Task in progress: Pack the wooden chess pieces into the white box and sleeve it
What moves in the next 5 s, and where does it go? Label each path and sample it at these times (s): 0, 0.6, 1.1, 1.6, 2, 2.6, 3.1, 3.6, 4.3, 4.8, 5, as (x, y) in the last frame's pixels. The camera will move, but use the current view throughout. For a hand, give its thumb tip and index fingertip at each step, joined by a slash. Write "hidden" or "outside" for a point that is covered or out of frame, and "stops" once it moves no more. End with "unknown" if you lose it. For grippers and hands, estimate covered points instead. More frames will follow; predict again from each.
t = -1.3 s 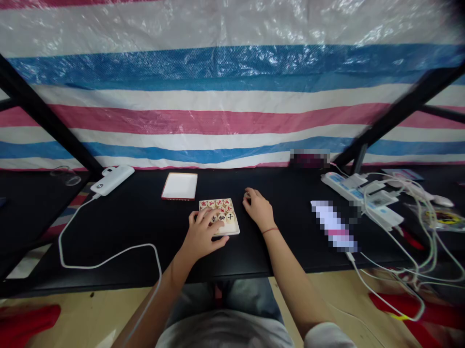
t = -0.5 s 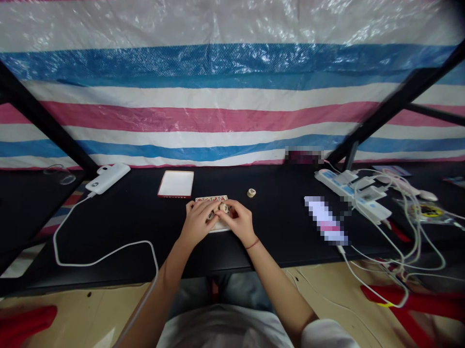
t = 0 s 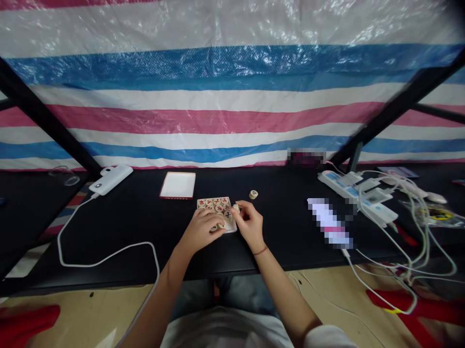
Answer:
round wooden chess piece, black character: (235, 208) (224, 225) hidden hidden hidden hidden hidden hidden hidden hidden hidden
round wooden chess piece, black character: (254, 193) (254, 193) (254, 193) (249, 195) (231, 208) (221, 228) (230, 225) stops
round wooden chess piece, black character: (253, 196) (253, 196) (253, 196) (249, 198) (233, 210) (238, 204) (237, 205) (237, 205) (237, 206) (241, 208) (244, 215)
left hand: (224, 229)/(223, 227) (221, 234)/(218, 223) (223, 232)/(220, 225) (231, 229)/(226, 227) (229, 216)/(228, 203) (224, 225)/(228, 223) (231, 228)/(229, 228) (234, 230)/(230, 227) (233, 228)/(230, 229) (231, 230)/(229, 227) (225, 230)/(227, 221)
right hand: (232, 210)/(235, 205) (220, 231)/(224, 227) (247, 205)/(243, 204) (248, 196)/(245, 192) (228, 214)/(229, 205) (235, 205)/(234, 200) (235, 206)/(234, 201) (234, 206)/(233, 202) (234, 206)/(233, 202) (236, 210)/(237, 204) (240, 218)/(240, 213)

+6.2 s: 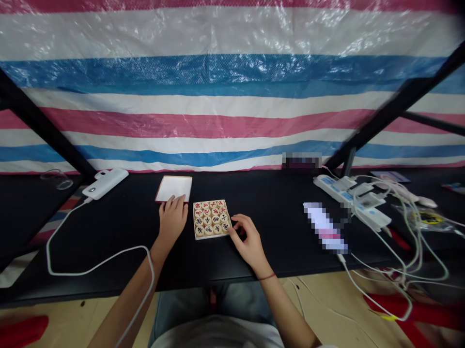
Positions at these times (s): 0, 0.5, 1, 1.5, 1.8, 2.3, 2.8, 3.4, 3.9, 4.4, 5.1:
yellow printed chess box lid: (174, 189) (176, 183) (204, 210) (210, 214) (212, 217) (212, 221) (206, 198) (208, 201) stops
left hand: (186, 206)/(187, 198) (180, 202)/(180, 202) (180, 224)/(183, 217) (191, 219)/(193, 215) (194, 221)/(194, 217) (194, 235)/(193, 229) (190, 206)/(189, 207) (186, 203)/(189, 206) (188, 198)/(186, 203) stops
right hand: (232, 228)/(231, 221) (237, 227)/(235, 222) (226, 224)/(225, 209) (228, 212)/(224, 205) (231, 216)/(226, 209) (228, 228)/(225, 218) (218, 203)/(217, 198) (223, 199)/(219, 200) (227, 193)/(227, 199) (227, 194)/(229, 203) (227, 195)/(229, 204)

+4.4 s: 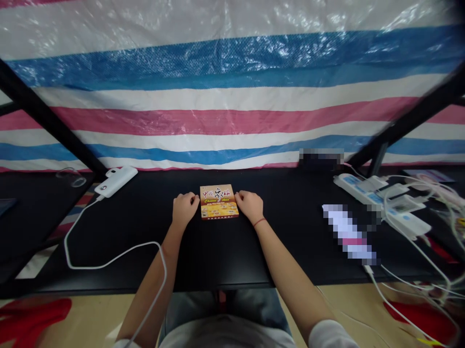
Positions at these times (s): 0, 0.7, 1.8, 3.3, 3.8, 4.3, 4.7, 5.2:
round wooden chess piece, red character: hidden hidden hidden hidden hidden hidden (217, 193) (246, 180)
left hand: (196, 197)/(195, 203) (196, 197)/(195, 204) (195, 198)/(194, 205) (200, 204)/(202, 197) (200, 207)/(205, 199) (202, 193)/(202, 192) (213, 192)/(214, 193) (203, 191)/(202, 191)
right hand: (237, 194)/(239, 203) (237, 195)/(239, 204) (236, 195)/(239, 205) (233, 196)/(229, 194) (233, 197)/(227, 195) (234, 196)/(228, 195) (225, 197)/(224, 186) (245, 185)/(245, 179)

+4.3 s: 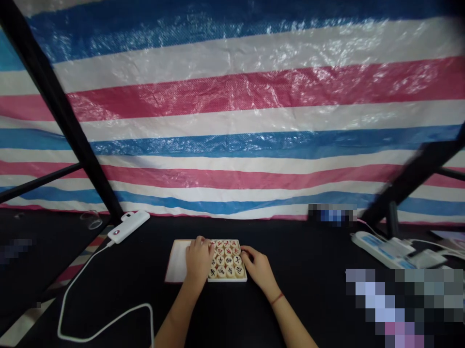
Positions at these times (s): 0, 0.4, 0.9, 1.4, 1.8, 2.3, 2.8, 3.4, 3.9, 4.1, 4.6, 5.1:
round wooden chess piece, red character: hidden (226, 248) (255, 235) (252, 240) (251, 242) (249, 235) (246, 227) stops
round wooden chess piece, red character: hidden hidden hidden hidden hidden hidden (231, 249) (250, 236) (251, 236) (251, 235) (250, 232) (251, 229)
left hand: (210, 246)/(210, 245) (222, 247)/(223, 248) (211, 244)/(211, 244) (213, 244)/(211, 245) (212, 244)/(211, 245) (213, 242)/(215, 243) (227, 250)/(227, 250) (215, 243)/(215, 247) (213, 239)/(212, 246) (216, 239)/(214, 247) (216, 243)/(214, 247) (218, 245)/(215, 248)
right hand: (243, 253)/(237, 251) (234, 254)/(232, 241) (254, 241)/(254, 233) (253, 245)/(250, 243) (253, 245)/(250, 243) (245, 247)/(243, 244) (235, 257)/(230, 251) (251, 242)/(250, 238) (252, 241)/(252, 238) (252, 241)/(252, 238) (250, 236)/(250, 233) (242, 237)/(242, 233)

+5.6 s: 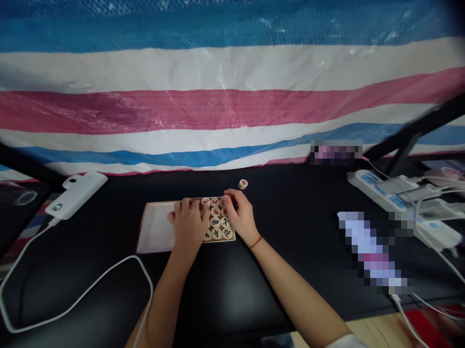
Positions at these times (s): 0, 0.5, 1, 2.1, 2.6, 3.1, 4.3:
round wooden chess piece, red character: hidden (213, 202) (225, 200) (251, 188) stops
round wooden chess piece, red character: hidden (212, 198) (212, 199) (219, 202) (255, 183) stops
left hand: (203, 206)/(201, 206) (210, 203)/(209, 198) (210, 204)/(208, 199) (216, 207)/(219, 198) (184, 204)/(185, 198) (188, 207)/(190, 200) (212, 206)/(211, 205)
right hand: (226, 198)/(224, 195) (217, 213)/(217, 199) (226, 206)/(224, 197) (222, 212)/(217, 205) (255, 189)/(254, 185) (251, 189)/(250, 184) (225, 201)/(225, 192)

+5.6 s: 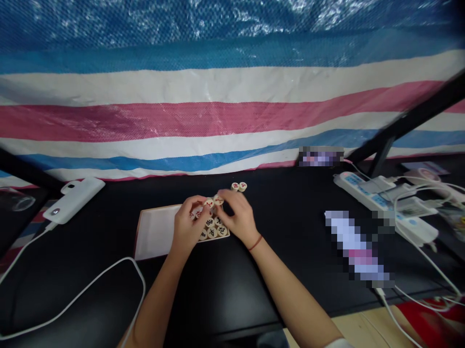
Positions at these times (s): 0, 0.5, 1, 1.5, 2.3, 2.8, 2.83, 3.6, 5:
round wooden chess piece, red character: (218, 200) (251, 188) stops
round wooden chess piece, red character: (209, 203) (196, 198) (212, 207) (255, 185) (249, 186) stops
round wooden chess piece, red character: hidden hidden hidden hidden hidden hidden hidden (210, 207) (258, 189)
round wooden chess piece, red character: hidden hidden hidden hidden hidden hidden hidden (209, 203) (222, 200)
left hand: (206, 206)/(204, 201) (197, 202)/(195, 193) (211, 211)/(213, 202) (214, 211)/(208, 191) (200, 207)/(202, 202) (215, 201)/(212, 207) (216, 201)/(212, 207) (209, 207)/(208, 204) (214, 213)/(212, 202)
right hand: (221, 205)/(217, 195) (252, 190)/(252, 189) (213, 215)/(213, 205) (254, 187)/(255, 182) (251, 188)/(251, 185) (222, 199)/(219, 198) (222, 199)/(219, 198) (214, 210)/(209, 199) (223, 203)/(221, 195)

